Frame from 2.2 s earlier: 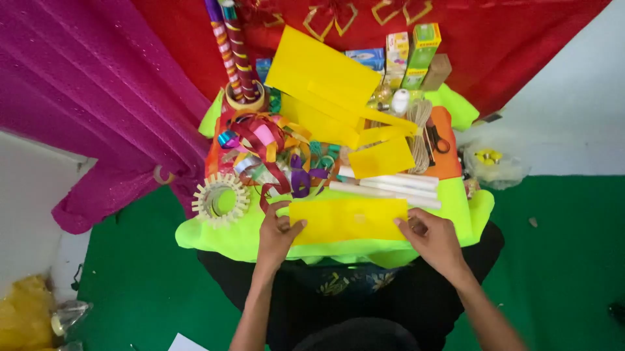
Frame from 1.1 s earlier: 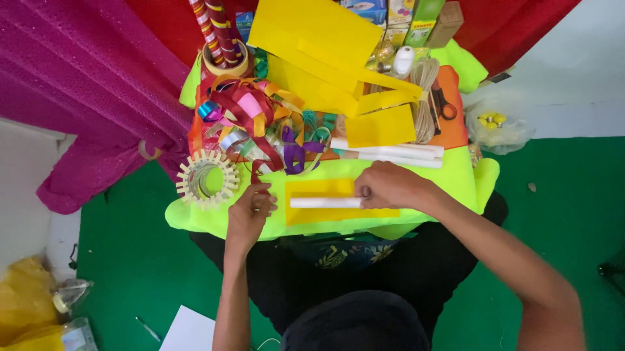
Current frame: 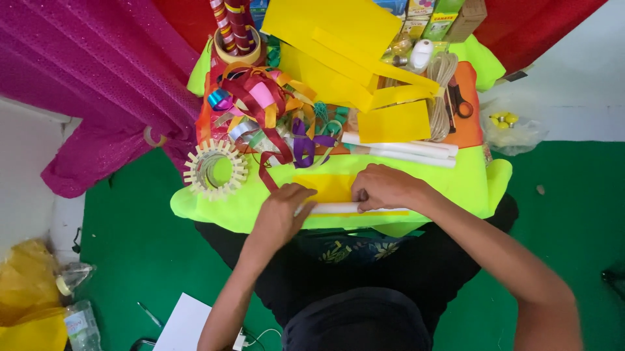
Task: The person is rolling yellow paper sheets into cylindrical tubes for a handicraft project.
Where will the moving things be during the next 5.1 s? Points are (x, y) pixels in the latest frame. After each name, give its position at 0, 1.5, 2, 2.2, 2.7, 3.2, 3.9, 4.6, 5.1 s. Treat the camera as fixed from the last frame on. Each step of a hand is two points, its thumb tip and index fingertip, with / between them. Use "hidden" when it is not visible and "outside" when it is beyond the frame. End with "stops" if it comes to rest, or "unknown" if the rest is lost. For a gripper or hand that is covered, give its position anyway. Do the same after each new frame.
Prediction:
long white paper tube: (352, 208) (353, 164) stops
white paper tube: (395, 146) (395, 146) (392, 144) (395, 140) (349, 202) stops
left hand: (313, 204)/(317, 196) (325, 217)/(334, 212) (326, 217)/(335, 212) (324, 219)/(334, 213) (325, 221)/(329, 216) (335, 217)/(342, 212) (339, 216)/(347, 208) (345, 213)/(347, 208) (350, 207)/(349, 206)
right hand: (358, 209)/(356, 205) (367, 168)/(364, 166) (416, 155)/(416, 145) (423, 153)/(422, 145) (370, 205)/(365, 203) (366, 212)/(365, 210) (371, 212)/(372, 207) (351, 218)/(350, 205) (353, 210)/(353, 205)

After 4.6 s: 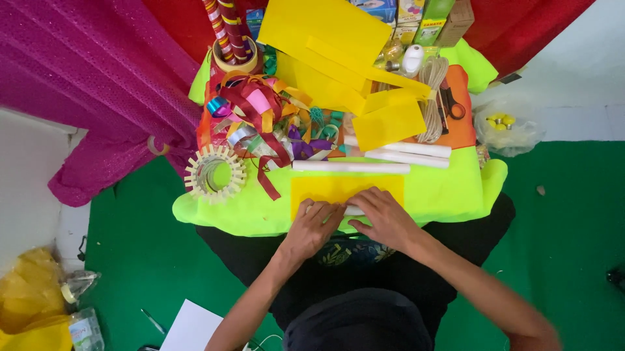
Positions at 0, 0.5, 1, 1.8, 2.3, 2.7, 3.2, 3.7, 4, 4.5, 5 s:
left hand: (341, 215)/(344, 210) (346, 210)/(345, 209) (341, 205)/(343, 203) (330, 207)/(331, 204) (333, 206)/(333, 203) (331, 206)/(331, 201) (343, 184)/(345, 176) (341, 193)/(341, 192) stops
right hand: (348, 221)/(347, 207) (350, 212)/(349, 207) (343, 213)/(343, 199) (342, 205)/(344, 203) (340, 209)/(339, 203) (338, 209)/(338, 200) (340, 208)/(340, 199) (340, 211)/(339, 203) (338, 211)/(339, 204) (339, 210)/(340, 200) (342, 207)/(341, 199)

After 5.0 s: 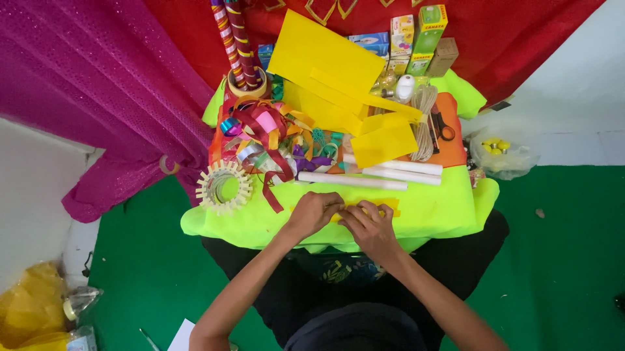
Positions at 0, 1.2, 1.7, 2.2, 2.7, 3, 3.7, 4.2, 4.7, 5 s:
left hand: (338, 205)/(343, 206) (338, 210)/(339, 217) (341, 212)/(344, 215) (338, 218)/(341, 217) (337, 219)/(342, 216) (337, 219)/(342, 216) (338, 220)/(344, 218) (333, 225)/(344, 221) (338, 222)/(346, 220) (341, 217)/(344, 217)
right hand: (340, 219)/(339, 211) (341, 217)/(349, 215) (342, 218)/(347, 212) (351, 219)/(354, 215) (365, 217)/(365, 212) (382, 213)/(380, 202) (377, 219)/(378, 211) (384, 215)/(381, 206) (374, 213)/(373, 214) (366, 212)/(364, 215)

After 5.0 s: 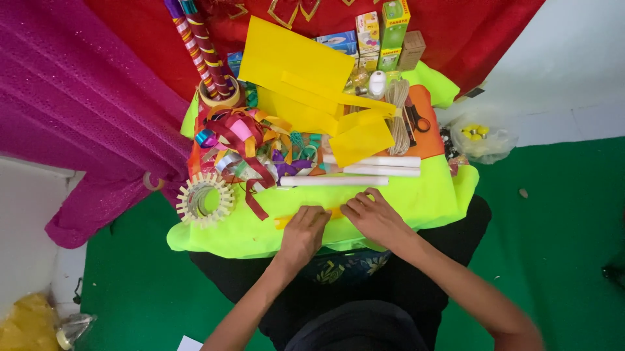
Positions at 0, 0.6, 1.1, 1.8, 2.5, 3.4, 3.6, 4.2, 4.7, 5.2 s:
left hand: (327, 217)/(330, 216) (326, 210)/(328, 212) (322, 214)/(323, 216) (293, 222)/(285, 203) (302, 214)/(309, 211) (308, 213)/(310, 215) (306, 213)/(309, 216) (294, 217)/(296, 220) (282, 224)/(269, 211) (284, 221)/(285, 214)
right hand: (351, 209)/(350, 212) (335, 214)/(334, 212) (336, 214)/(334, 216) (326, 217)/(327, 215) (325, 217)/(326, 216) (326, 217)/(321, 213) stops

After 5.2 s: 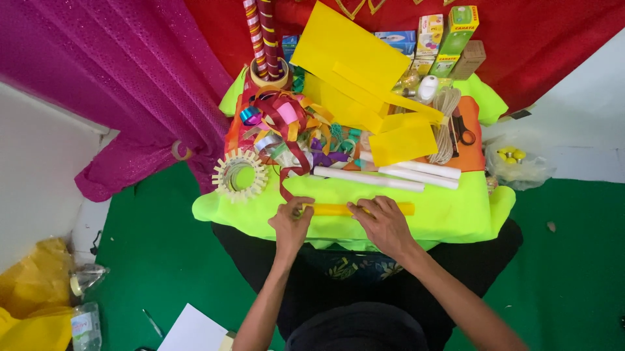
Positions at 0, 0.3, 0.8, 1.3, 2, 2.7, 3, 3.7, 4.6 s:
left hand: (310, 211)/(312, 204) (307, 206)/(311, 198) (305, 205)/(301, 194) (328, 224)/(335, 212) (320, 214)/(329, 207) (326, 212)/(319, 204) (319, 210)/(306, 196) (331, 206)/(336, 209) (333, 221)/(339, 213)

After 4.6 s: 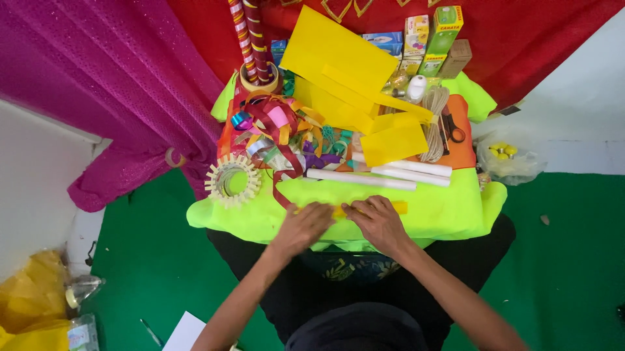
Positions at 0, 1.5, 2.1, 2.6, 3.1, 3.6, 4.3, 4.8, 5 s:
yellow paper sheet: (349, 210) (353, 210) (353, 211) (354, 213) (353, 212) (353, 211) (353, 208) (357, 216) (352, 230)
left hand: (328, 222)/(334, 214) (351, 210)/(353, 214) (351, 210)/(353, 215) (352, 213)/(361, 212) (349, 211)/(361, 212) (347, 213)/(361, 208) (350, 215)/(360, 207) (358, 223)/(361, 212) (356, 210)/(359, 216)
right hand: (349, 215)/(345, 211) (403, 191)/(395, 191) (387, 207)/(392, 212) (388, 211)/(389, 211) (390, 217)/(389, 212) (390, 221)/(387, 212) (389, 213)/(387, 208) (396, 223)/(388, 216) (400, 231)/(391, 224)

